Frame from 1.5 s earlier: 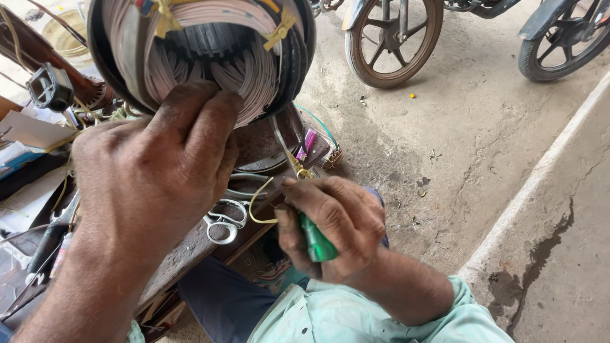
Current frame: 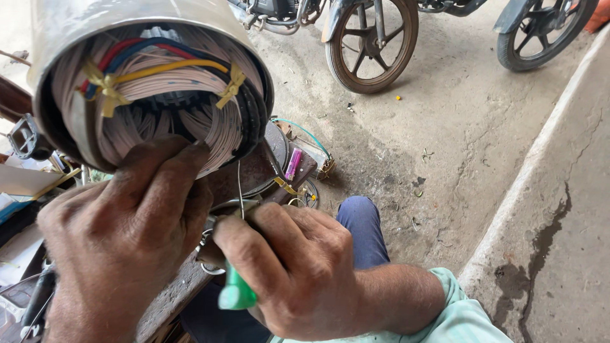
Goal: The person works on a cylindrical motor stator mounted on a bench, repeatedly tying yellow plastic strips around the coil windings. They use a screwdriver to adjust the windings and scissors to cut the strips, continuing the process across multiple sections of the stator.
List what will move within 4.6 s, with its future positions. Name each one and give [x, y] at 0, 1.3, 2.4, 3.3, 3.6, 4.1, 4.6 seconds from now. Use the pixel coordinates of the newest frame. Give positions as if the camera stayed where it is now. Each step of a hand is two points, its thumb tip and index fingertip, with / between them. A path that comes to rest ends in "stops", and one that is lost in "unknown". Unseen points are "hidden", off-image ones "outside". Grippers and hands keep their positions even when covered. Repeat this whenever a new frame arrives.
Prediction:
green-handled screwdriver: [238, 267] [269, 219] [284, 245] [288, 240] [262, 255] [258, 247] [299, 231]
yellow plastic tying strip: [213, 219] [221, 230] [250, 224] [244, 259] [228, 246] [236, 238] [239, 266]
left hand: [201, 180]/[197, 151] [210, 177]/[211, 153] [210, 168]/[207, 143] [243, 152]/[198, 149] [239, 158]/[192, 153] [236, 159]/[192, 158] [245, 161]/[200, 157]
right hand: [212, 269]/[220, 219] [241, 221]/[253, 200] [251, 251]/[269, 223] [251, 278]/[264, 239] [206, 293]/[235, 239] [207, 293]/[223, 246] [255, 272]/[263, 230]

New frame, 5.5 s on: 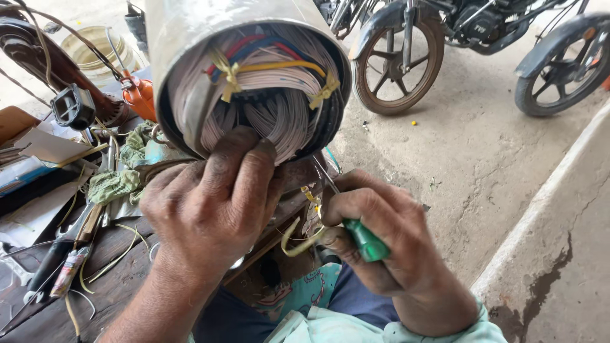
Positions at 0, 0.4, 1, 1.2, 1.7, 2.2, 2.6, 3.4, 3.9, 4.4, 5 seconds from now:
green-handled screwdriver: [351, 219] [378, 186] [391, 171] [357, 200] [363, 184] [344, 197] [341, 194] [337, 183] stops
yellow plastic tying strip: [295, 250] [332, 256] [337, 263] [310, 203] [310, 237] [305, 236] [314, 277] [332, 226] [323, 248] [360, 252] [347, 260]
left hand: [279, 163]/[261, 152] [287, 164]/[273, 152] [291, 168]/[272, 155] [290, 165]/[273, 154] [294, 165]/[276, 156] [286, 162]/[281, 153] [286, 167]/[277, 155] [283, 180]/[281, 150] [288, 260]/[290, 251] [288, 253]/[290, 242] [323, 281]/[304, 245]
right hand: [328, 236]/[330, 223] [372, 199]/[366, 184] [394, 175]/[373, 170] [345, 204]/[343, 189] [354, 194]/[345, 187] [348, 210]/[345, 178] [366, 210]/[341, 181] [386, 210]/[386, 160] [359, 241]/[353, 231] [449, 281]/[423, 282] [387, 251]/[371, 246]

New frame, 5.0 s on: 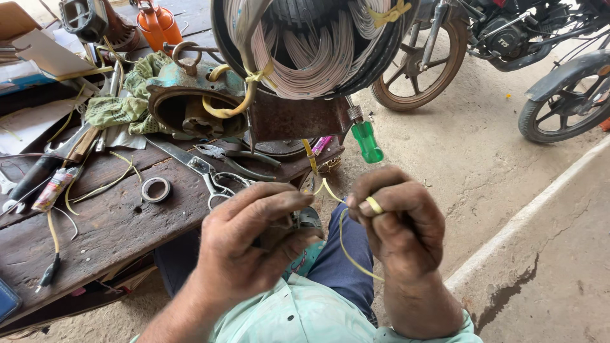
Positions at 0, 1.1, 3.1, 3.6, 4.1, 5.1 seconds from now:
yellow plastic tying strip: [345, 219] [327, 217] hidden [395, 238] [411, 228] [354, 195]
left hand: [318, 236]/[306, 198] [318, 225]/[323, 205] unknown
right hand: [387, 217]/[372, 210] [324, 223]/[340, 221] unknown

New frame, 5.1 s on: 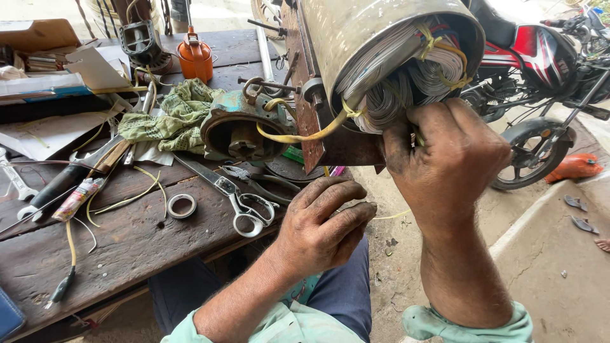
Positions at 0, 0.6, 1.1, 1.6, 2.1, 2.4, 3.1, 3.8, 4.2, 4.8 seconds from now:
green-handled screwdriver: [409, 166] [409, 166] [409, 166] [394, 168] [390, 190] [407, 209] [455, 200] [470, 210] [477, 184] [421, 229]
yellow plastic tying strip: [391, 215] [410, 198] [394, 193] [357, 179] [359, 186] [347, 182] [369, 175] [374, 179] [348, 198] [374, 177]
left hand: [363, 222]/[371, 206] [380, 192]/[401, 168] [389, 168]/[406, 147] [376, 167]/[385, 139] [368, 167]/[382, 147] [365, 168]/[373, 138] [383, 158]/[391, 135] [378, 154]/[390, 127] [375, 170]/[377, 135] [394, 147]/[391, 122]
right hand: [388, 108]/[412, 118] [400, 111]/[412, 105] [387, 110]/[395, 94] [390, 160]/[383, 144] [352, 184]/[373, 179] [372, 208]/[391, 206] [431, 191]/[442, 181] [434, 209]/[436, 201] [509, 182]/[465, 225] [370, 231]/[391, 241]

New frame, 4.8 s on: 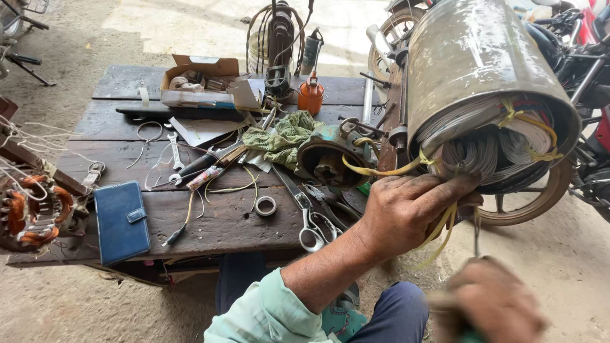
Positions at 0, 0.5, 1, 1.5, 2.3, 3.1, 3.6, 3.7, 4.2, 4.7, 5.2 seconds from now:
green-handled screwdriver: [475, 291] [498, 311] [392, 270] [384, 251] [371, 219] stops
yellow plastic tying strip: [441, 229] [435, 233] [417, 223] [426, 219] [412, 220] [412, 204] [420, 236] [422, 241] [440, 215] [438, 212] [433, 221]
left hand: [471, 206]/[471, 179] [459, 199]/[461, 172] [446, 206]/[457, 175] [441, 210]/[457, 179] [402, 216]/[429, 191] [379, 197]/[397, 177] [429, 232]/[454, 216] [431, 236]/[459, 211] [414, 220]/[463, 195] [407, 222]/[446, 205] [406, 218]/[449, 204]
right hand: [423, 283]/[445, 303] [482, 327]/[502, 336] [373, 263]/[373, 264] [351, 197]/[352, 189] [445, 229]/[457, 223] [431, 215]/[447, 209] [442, 216]/[455, 211] [434, 222]/[447, 217] [426, 235]/[436, 228] [432, 231]/[440, 225] [431, 231]/[449, 212]

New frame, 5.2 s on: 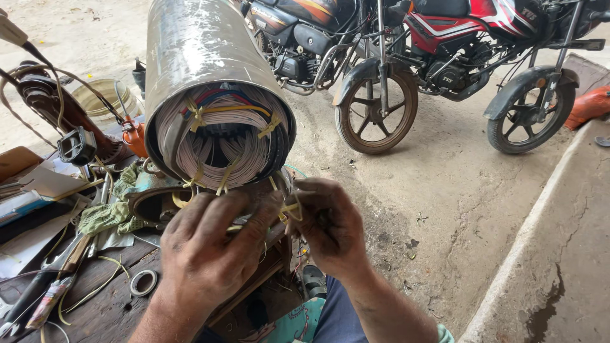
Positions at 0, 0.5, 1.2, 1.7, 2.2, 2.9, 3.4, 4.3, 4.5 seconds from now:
yellow plastic tying strip: [286, 208] [256, 193] [274, 214] [273, 213] [246, 185] [264, 216] [243, 208] [249, 199] [246, 199]
left hand: [258, 222]/[276, 192] [240, 231]/[249, 202] outside/[273, 336] [229, 305]/[250, 307] [297, 250]/[310, 233] [258, 295]/[247, 276] [208, 178]/[221, 157] [235, 226]/[246, 234] [230, 244]/[241, 249]
right hand: [299, 211]/[300, 188] [317, 223]/[313, 215] [318, 266]/[302, 254] [285, 267]/[283, 260] [215, 222]/[221, 229] [263, 266]/[255, 258] [224, 285]/[218, 269] [248, 302]/[248, 284] [284, 239]/[296, 209]

